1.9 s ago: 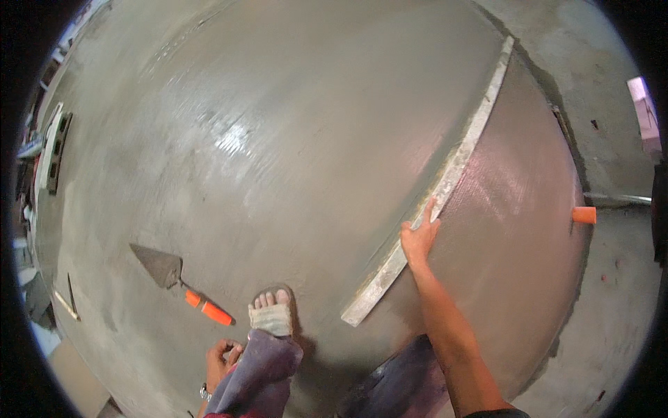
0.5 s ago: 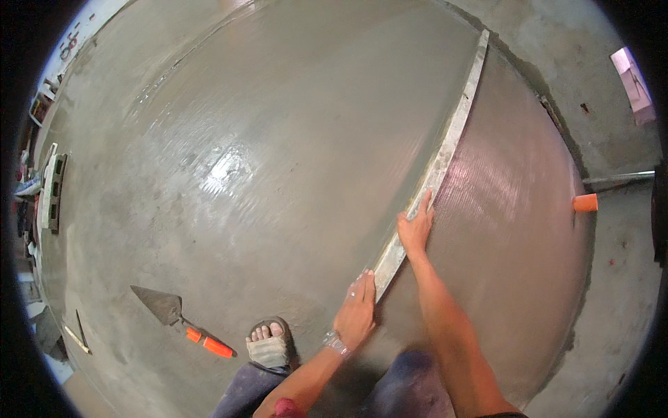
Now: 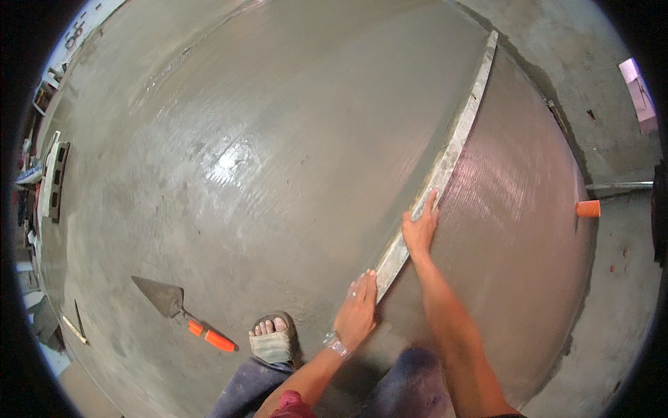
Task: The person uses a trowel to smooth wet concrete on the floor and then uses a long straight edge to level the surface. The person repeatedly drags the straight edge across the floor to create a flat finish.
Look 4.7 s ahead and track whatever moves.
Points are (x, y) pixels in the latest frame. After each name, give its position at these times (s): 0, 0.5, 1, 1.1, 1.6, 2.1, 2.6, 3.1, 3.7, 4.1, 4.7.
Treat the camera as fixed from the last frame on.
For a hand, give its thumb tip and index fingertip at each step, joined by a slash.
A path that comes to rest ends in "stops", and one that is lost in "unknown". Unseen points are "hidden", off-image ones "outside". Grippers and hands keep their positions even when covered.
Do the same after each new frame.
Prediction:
long metal straight edge: (444, 170) (440, 164) (441, 153) (436, 157) (431, 159) (429, 155) (426, 165) (419, 161) (414, 158) (412, 159) (410, 152)
left hand: (371, 315)/(371, 273) (366, 311)/(366, 270) (368, 300)/(368, 257) (365, 307)/(363, 266) (357, 304)/(356, 267) (357, 303)/(355, 266) (358, 316)/(353, 275) (350, 306)/(347, 268) (345, 304)/(342, 268) (344, 301)/(339, 266) (334, 299)/(331, 262)
right hand: (408, 214)/(438, 190) (403, 211)/(432, 185) (403, 198)/(432, 173) (400, 206)/(429, 180) (393, 206)/(424, 180) (390, 205)/(422, 179) (390, 212)/(420, 186) (383, 205)/(413, 179) (380, 203)/(411, 177) (377, 201)/(409, 175) (370, 197)/(403, 171)

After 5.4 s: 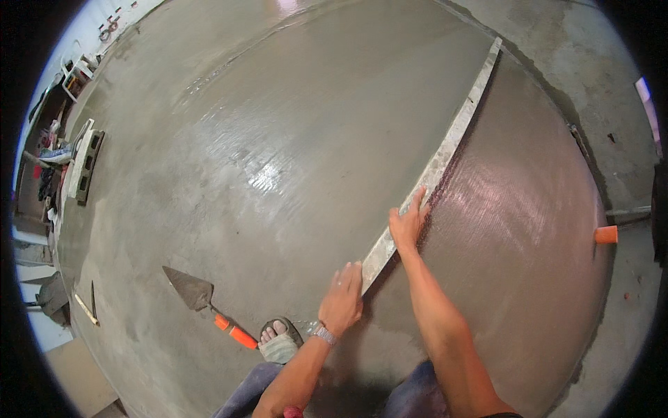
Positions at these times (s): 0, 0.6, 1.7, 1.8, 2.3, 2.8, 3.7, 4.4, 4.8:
long metal straight edge: (437, 165) (439, 160) (431, 170) (429, 174) (432, 175) (444, 164) (435, 164) (456, 148) (437, 172)
orange-handled pointed trowel: (208, 305) (208, 305) (208, 305) (208, 305) (183, 274) (143, 242) (143, 245) (148, 256) (160, 219)
left hand: (357, 297)/(358, 265) (358, 288)/(360, 255) (297, 322)/(282, 295) (233, 323)/(216, 319) (201, 293)/(199, 300) (145, 246)/(135, 239) unknown
right hand: (397, 211)/(427, 187) (399, 199)/(429, 176) (401, 198)/(429, 176) (399, 196)/(428, 174) (409, 195)/(435, 175) (411, 217)/(437, 191) (398, 208)/(426, 183) (412, 232)/(439, 209) (362, 276)/(403, 276)

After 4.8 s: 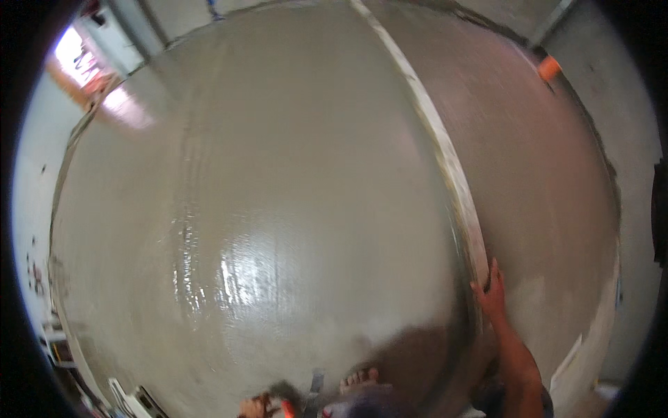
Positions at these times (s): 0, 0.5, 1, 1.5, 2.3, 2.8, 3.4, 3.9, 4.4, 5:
long metal straight edge: (451, 167) (451, 176) (448, 163) (446, 166) (448, 174) (446, 177) (441, 170) (438, 169) (435, 172) (427, 164)
orange-handled pointed trowel: (284, 405) hidden hidden hidden (301, 410) (301, 410) (301, 410) (301, 410) (301, 410) hidden
left hand: (281, 406)/(269, 395) (405, 263)/(391, 247) (487, 236)/(474, 229) (482, 234)/(468, 232) (481, 236)/(472, 234) (478, 237)/(470, 236) (472, 231)/(464, 232) (469, 231)/(461, 232) (466, 233)/(459, 232) (458, 222)/(450, 223)
right hand: (475, 285)/(497, 258) (463, 300)/(487, 274) (460, 304)/(483, 277) (459, 306)/(479, 278) (461, 309)/(477, 281) (459, 314)/(473, 286) (450, 308)/(464, 279) (447, 309)/(460, 280) (444, 311)/(456, 282) (436, 305)/(447, 274)

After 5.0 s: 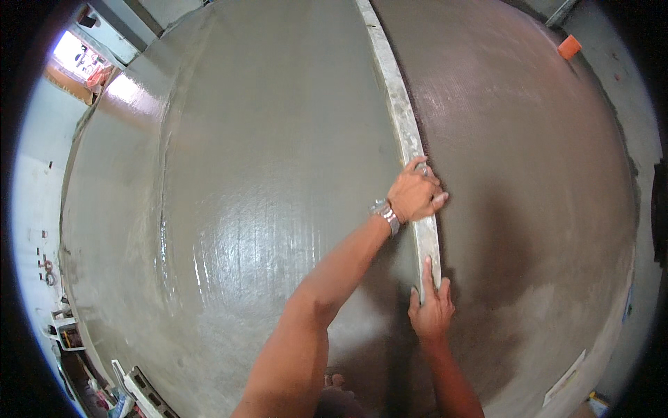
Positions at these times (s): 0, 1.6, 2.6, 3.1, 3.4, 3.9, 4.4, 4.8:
long metal straight edge: (406, 124) (388, 121) (379, 134) (373, 129) (366, 116) (360, 117) (358, 118) (354, 113)
left hand: (446, 198)/(437, 198) (430, 194)/(421, 194) (417, 200)/(409, 197) (410, 201)/(400, 202) (408, 187)/(396, 191) (400, 186)/(390, 189) (399, 194)/(390, 197) (395, 186)/(387, 188)
right hand: (415, 297)/(429, 262) (400, 294)/(411, 258) (388, 302)/(398, 263) (380, 303)/(388, 266) (378, 292)/(387, 254) (373, 290)/(380, 252) (373, 298)/(380, 259) (369, 291)/(375, 252)

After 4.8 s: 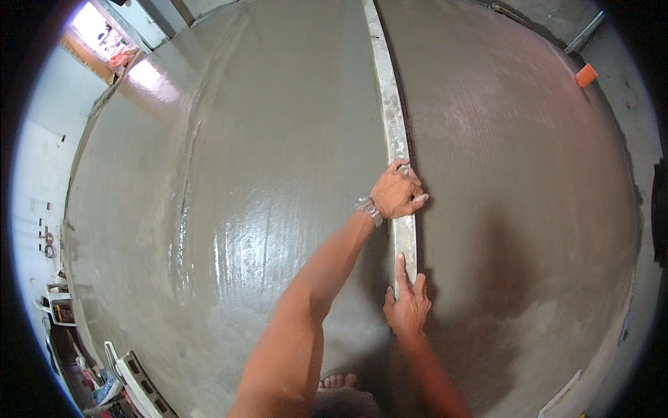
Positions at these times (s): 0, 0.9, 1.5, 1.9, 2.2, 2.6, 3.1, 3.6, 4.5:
long metal straight edge: (395, 126) (391, 134) (383, 131) (382, 129) (388, 141) (386, 144) (384, 146) (376, 141) (369, 139)
left hand: (425, 198)/(417, 199) (423, 204)/(412, 206) (416, 202)/(407, 203) (412, 202)/(405, 204) (418, 215)/(408, 216) (415, 217)/(405, 220) (413, 219)/(402, 219) (409, 215)/(398, 216) (400, 216)/(391, 218)
right hand: (391, 294)/(402, 257) (387, 302)/(397, 265) (382, 299)/(390, 262) (378, 300)/(388, 260) (381, 309)/(390, 271) (378, 313)/(387, 275) (376, 314)/(384, 277) (372, 311)/(380, 273) (365, 311)/(373, 273)

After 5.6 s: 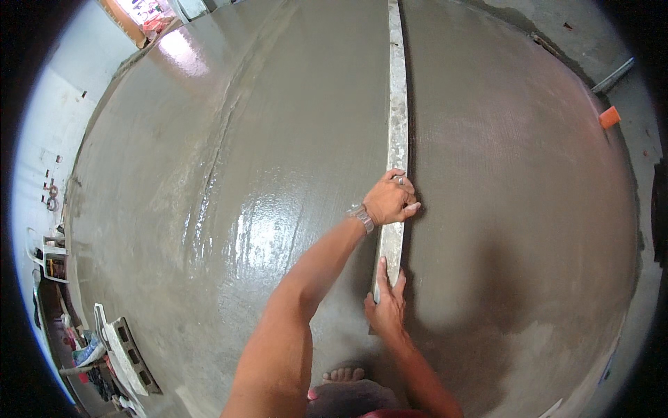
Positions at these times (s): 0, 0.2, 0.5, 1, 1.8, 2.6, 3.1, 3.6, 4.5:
long metal straight edge: (398, 134) (403, 151) (396, 136) (392, 142) (385, 129) (377, 138) (361, 147) (355, 115) (334, 127)
left hand: (419, 210)/(410, 209) (421, 228)/(410, 228) (416, 211)/(405, 210) (410, 218)/(395, 220) (404, 203)/(395, 203) (395, 210)/(385, 209) (378, 210)/(365, 211) (366, 203)/(352, 202) (271, 316)/(266, 307)
right hand: (372, 300)/(386, 262) (370, 314)/(384, 280) (368, 303)/(382, 265) (362, 307)/(375, 272) (359, 298)/(372, 259) (346, 300)/(359, 262) (328, 304)/(341, 264) (320, 288)/(330, 260) (467, 379)/(471, 370)

